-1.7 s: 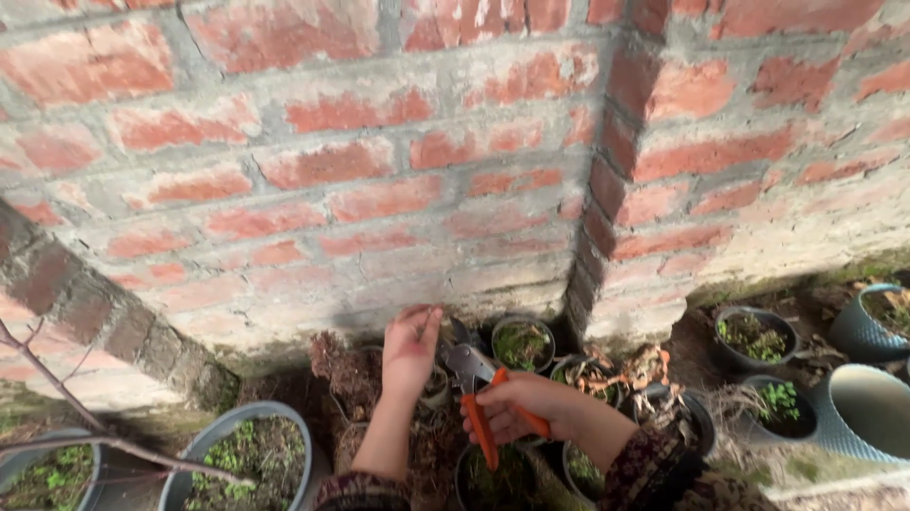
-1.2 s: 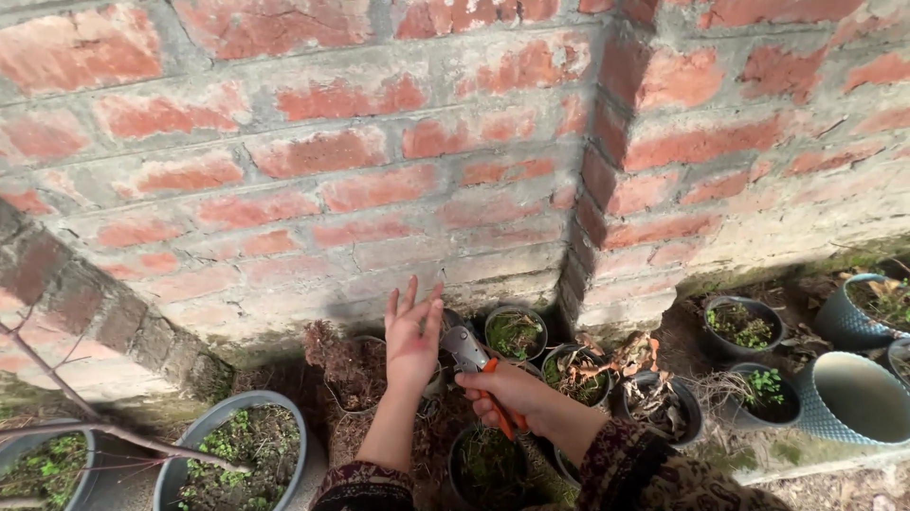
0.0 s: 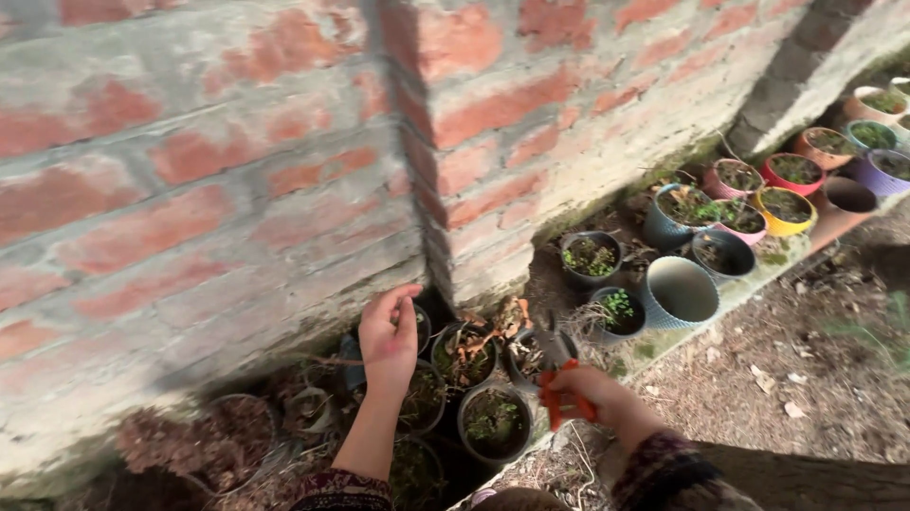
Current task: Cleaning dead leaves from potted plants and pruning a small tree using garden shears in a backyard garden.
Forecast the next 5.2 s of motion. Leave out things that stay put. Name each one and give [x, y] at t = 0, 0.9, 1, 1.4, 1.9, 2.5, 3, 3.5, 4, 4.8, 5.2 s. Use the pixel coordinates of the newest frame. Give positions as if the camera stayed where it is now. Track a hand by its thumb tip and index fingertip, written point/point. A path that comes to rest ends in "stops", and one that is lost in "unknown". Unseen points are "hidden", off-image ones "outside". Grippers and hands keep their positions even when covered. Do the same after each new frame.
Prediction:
orange-handled pruning shears: [556, 366] [543, 344] [550, 342] [547, 350] [537, 330] [532, 325] [553, 338] [545, 342] [540, 340] [547, 355] [530, 343]
left hand: [405, 300]/[422, 288] [440, 311]/[459, 306] [441, 311]/[460, 307] [444, 309]/[463, 305] [429, 313]/[447, 309] [427, 314]/[444, 311] [446, 323]/[461, 319] [500, 323]/[496, 308] [503, 323]/[506, 305] [466, 330]/[474, 314] [460, 328]/[463, 321]
right hand: [547, 385]/[543, 381] [526, 352]/[537, 366] [531, 347]/[541, 362] [542, 359]/[539, 369] [531, 338]/[527, 349] [520, 342]/[538, 357] [545, 349]/[549, 361] [548, 359]/[552, 371] [537, 355]/[544, 369] [547, 374]/[540, 382] [530, 355]/[517, 367]

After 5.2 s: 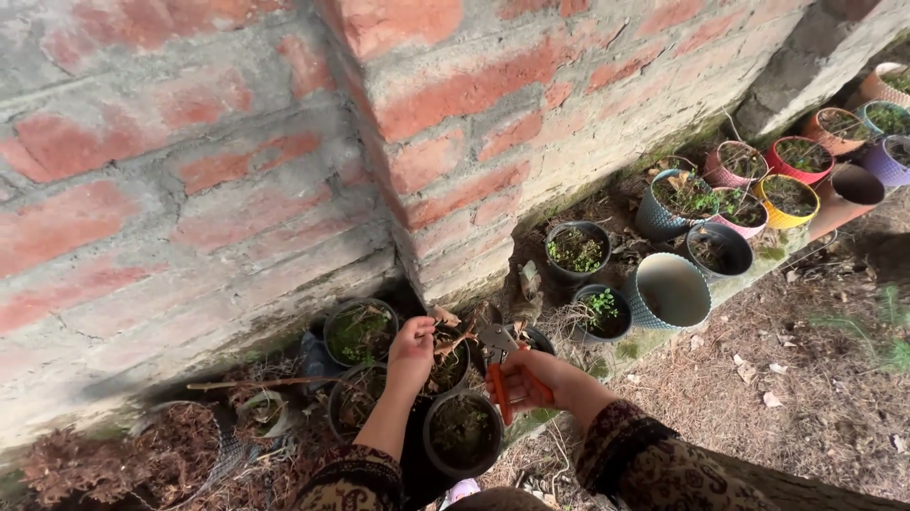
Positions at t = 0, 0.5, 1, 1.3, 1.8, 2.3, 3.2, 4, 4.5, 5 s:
orange-handled pruning shears: [503, 353] [507, 344] [528, 347] [516, 367] [500, 355] [508, 372] [484, 356] [493, 354] [589, 359] [601, 391]
left hand: [429, 332]/[434, 323] [423, 336]/[429, 324] [419, 338]/[425, 325] [422, 338]/[428, 324] [406, 346]/[415, 333] [413, 341]/[422, 337] [409, 346]/[419, 339] [405, 352]/[414, 348] [430, 346]/[440, 355] [468, 331]/[478, 337]
right hand: [502, 367]/[488, 380] [506, 358]/[498, 369] [517, 358]/[528, 369] [511, 375]/[508, 392] [485, 356]/[496, 366] [501, 382]/[498, 394] [475, 354]/[462, 365] [484, 358]/[474, 371] [582, 360]/[563, 369] [598, 395]/[575, 400]

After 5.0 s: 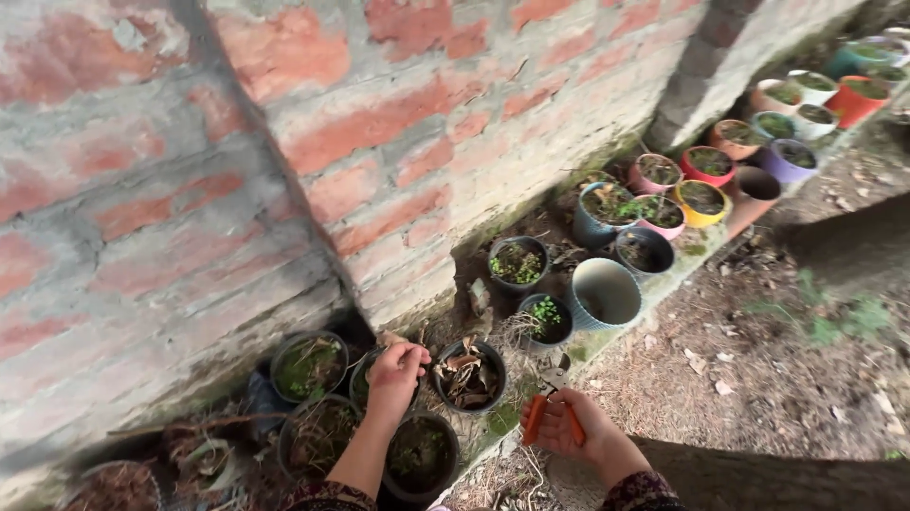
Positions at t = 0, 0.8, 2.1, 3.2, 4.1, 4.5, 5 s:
orange-handled pruning shears: [550, 393] outside hidden hidden outside outside outside
left hand: [418, 350]/[428, 355] [464, 408]/[477, 418] outside outside outside outside outside
right hand: [548, 398]/[528, 406] outside/[628, 506] outside outside outside outside outside

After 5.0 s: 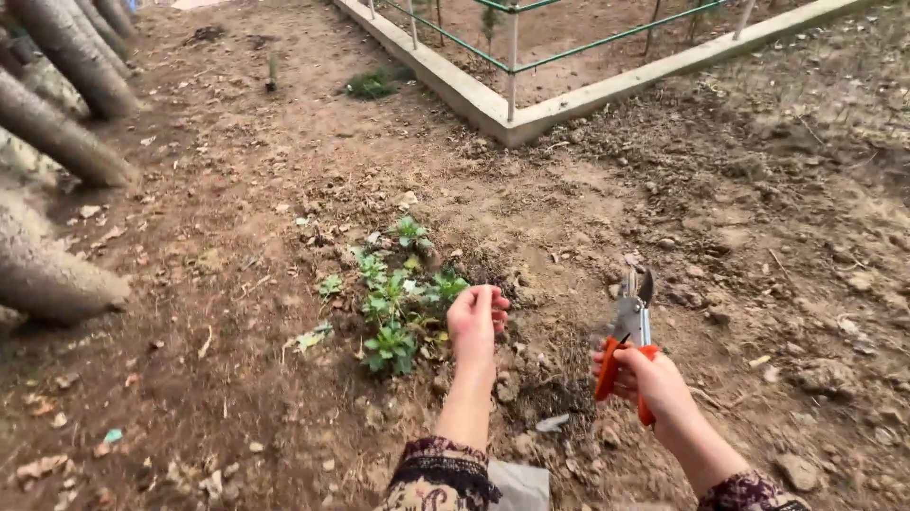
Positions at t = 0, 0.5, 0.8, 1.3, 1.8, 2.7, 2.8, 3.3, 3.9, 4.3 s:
orange-handled pruning shears: [630, 336] [607, 231] [610, 151] [559, 104] [534, 63] outside outside outside outside outside
left hand: [490, 291]/[502, 295] [507, 207]/[516, 209] [508, 136]/[516, 134] [460, 103]/[468, 105] [447, 57]/[453, 58] outside outside outside outside outside
right hand: [619, 353]/[604, 350] [601, 241]/[587, 248] [603, 161]/[593, 167] [556, 110]/[546, 119] [527, 69]/[523, 76] outside outside outside outside outside

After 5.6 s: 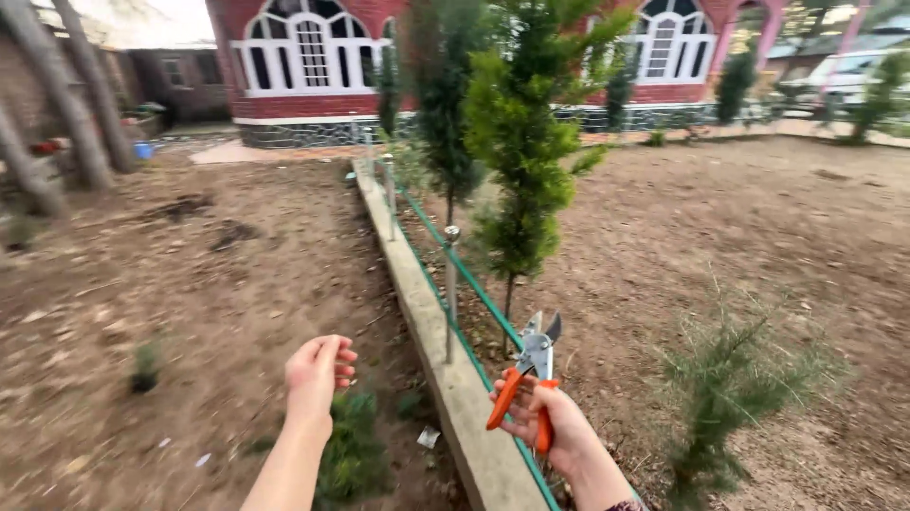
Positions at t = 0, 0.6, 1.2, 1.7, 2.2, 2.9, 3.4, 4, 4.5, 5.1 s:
orange-handled pruning shears: [532, 368] [504, 267] [493, 240] [495, 238] [493, 233] [516, 248] [521, 242] [526, 252] [525, 251] [528, 245]
left hand: [336, 344]/[350, 346] [398, 241]/[404, 242] [405, 211]/[410, 214] [436, 210]/[440, 213] [456, 200]/[458, 203] [485, 229]/[487, 234] stops
right hand: [526, 413]/[506, 378] [493, 289]/[493, 277] [485, 253]/[484, 251] [487, 247]/[487, 247] [484, 240]/[486, 240] [504, 253]/[506, 256] [518, 250]/[510, 251] [517, 256]/[517, 259] [518, 255]/[513, 260] [523, 247]/[518, 251]

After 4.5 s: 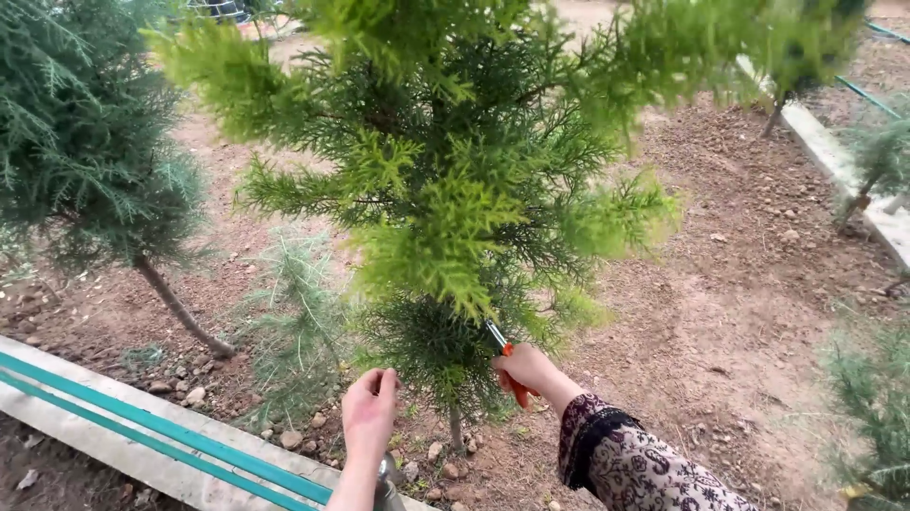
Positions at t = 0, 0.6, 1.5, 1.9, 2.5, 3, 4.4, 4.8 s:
orange-handled pruning shears: [505, 348] [492, 327] [501, 355] [461, 377] [108, 488] outside outside outside
left hand: [395, 375]/[403, 386] [398, 369]/[405, 385] [396, 367]/[406, 386] [342, 391]/[355, 400] outside outside outside outside
right hand: [493, 360]/[501, 382] [483, 336]/[482, 350] [485, 365]/[491, 381] [452, 392]/[437, 405] outside outside outside outside

